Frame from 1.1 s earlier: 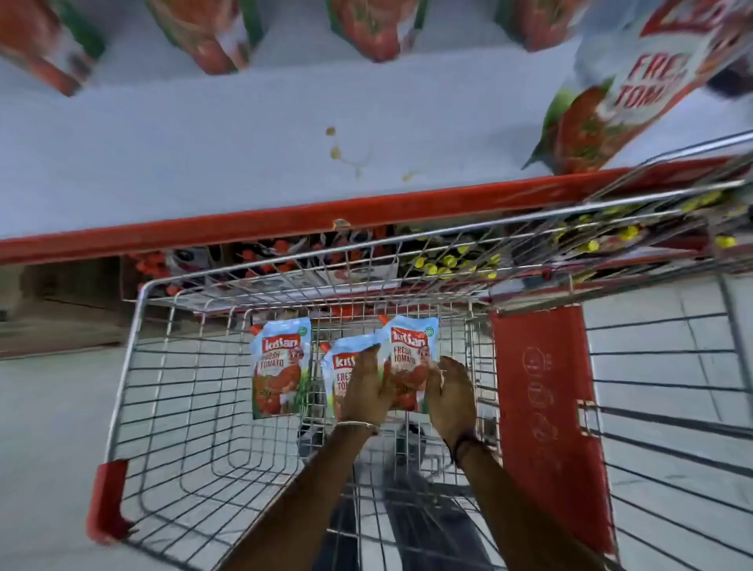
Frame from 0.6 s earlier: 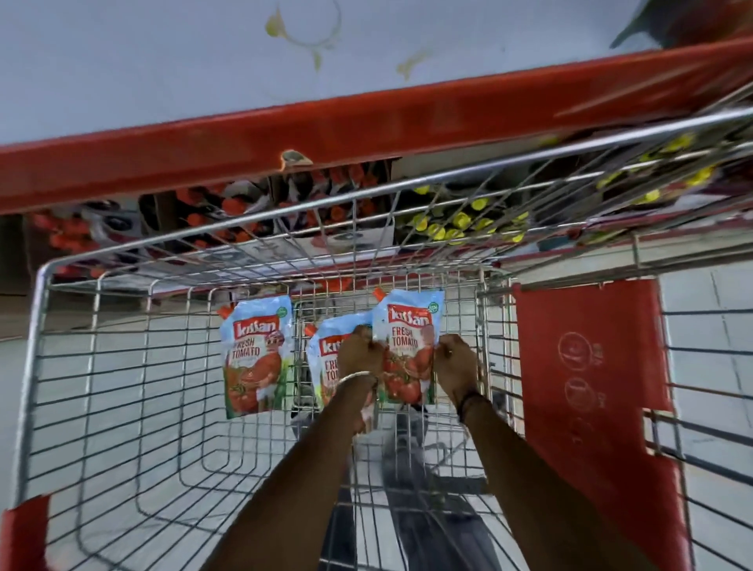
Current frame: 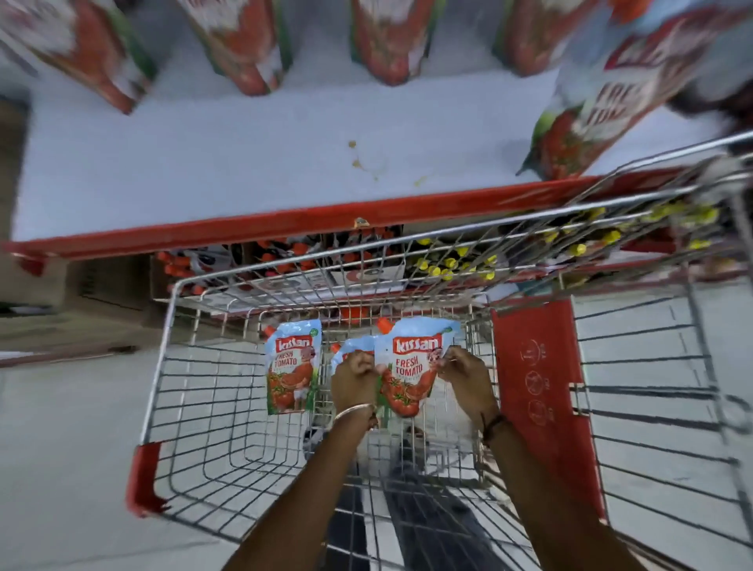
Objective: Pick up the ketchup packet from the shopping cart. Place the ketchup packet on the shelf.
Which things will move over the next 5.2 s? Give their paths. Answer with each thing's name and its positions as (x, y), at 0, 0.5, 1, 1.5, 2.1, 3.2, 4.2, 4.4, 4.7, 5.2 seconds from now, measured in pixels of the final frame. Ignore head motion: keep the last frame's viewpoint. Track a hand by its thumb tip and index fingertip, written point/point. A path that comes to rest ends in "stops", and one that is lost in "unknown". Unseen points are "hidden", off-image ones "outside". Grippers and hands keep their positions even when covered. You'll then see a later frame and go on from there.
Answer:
Kissan tomato ketchup pouch: (413, 365) (414, 264) (426, 120) (421, 134) (447, 132) stops
Kissan tomato ketchup pouch: (351, 357) (351, 357) (351, 357) (351, 357) (351, 357) (359, 386) (246, 167) (242, 116) (260, 137) (264, 146)
left hand: (382, 369)/(377, 369) (349, 286)/(349, 279) (363, 120)/(351, 119) (365, 124)/(357, 128) (326, 311)/(321, 301) (351, 395)/(343, 387) (166, 195)/(104, 171) (158, 132)/(115, 114) (196, 152)/(148, 130) (199, 171)/(152, 135)
right hand: (440, 365)/(437, 366) (480, 250)/(467, 265) (509, 102)/(497, 101) (490, 117)/(479, 117) (403, 329)/(404, 314) (372, 391)/(383, 387) (255, 174)/(272, 165) (240, 115)/(272, 104) (269, 140)/(290, 130) (252, 173)/(290, 134)

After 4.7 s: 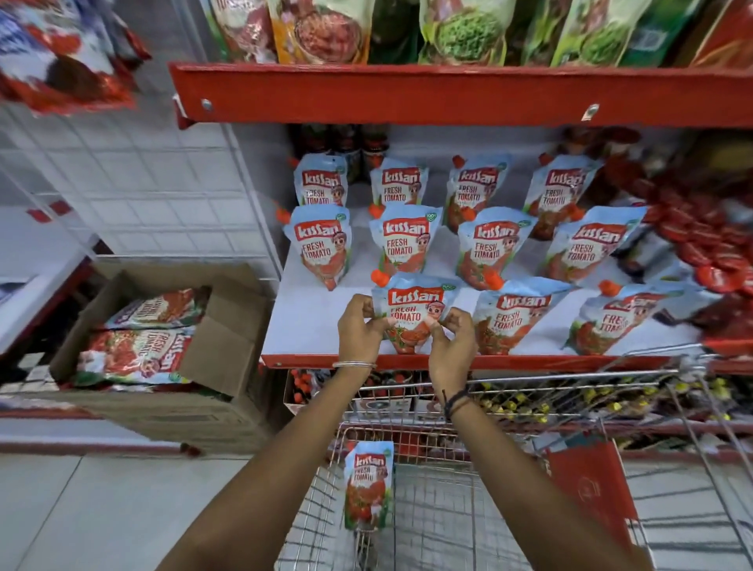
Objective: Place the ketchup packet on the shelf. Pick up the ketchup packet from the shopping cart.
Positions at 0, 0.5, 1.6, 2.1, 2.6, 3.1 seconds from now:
Kissan tomato ketchup pouch: (368, 484) (368, 484) (368, 479) (373, 482) (349, 438) (313, 331)
left hand: (391, 321)/(377, 310) (393, 331)/(372, 311) (350, 484)/(347, 490) (359, 486)/(355, 487) (330, 451)/(325, 440) (291, 341)/(282, 331)
right hand: (429, 319)/(440, 315) (421, 335)/(439, 317) (382, 492)/(383, 494) (381, 490)/(388, 493) (362, 449)/(373, 440) (333, 339)/(347, 332)

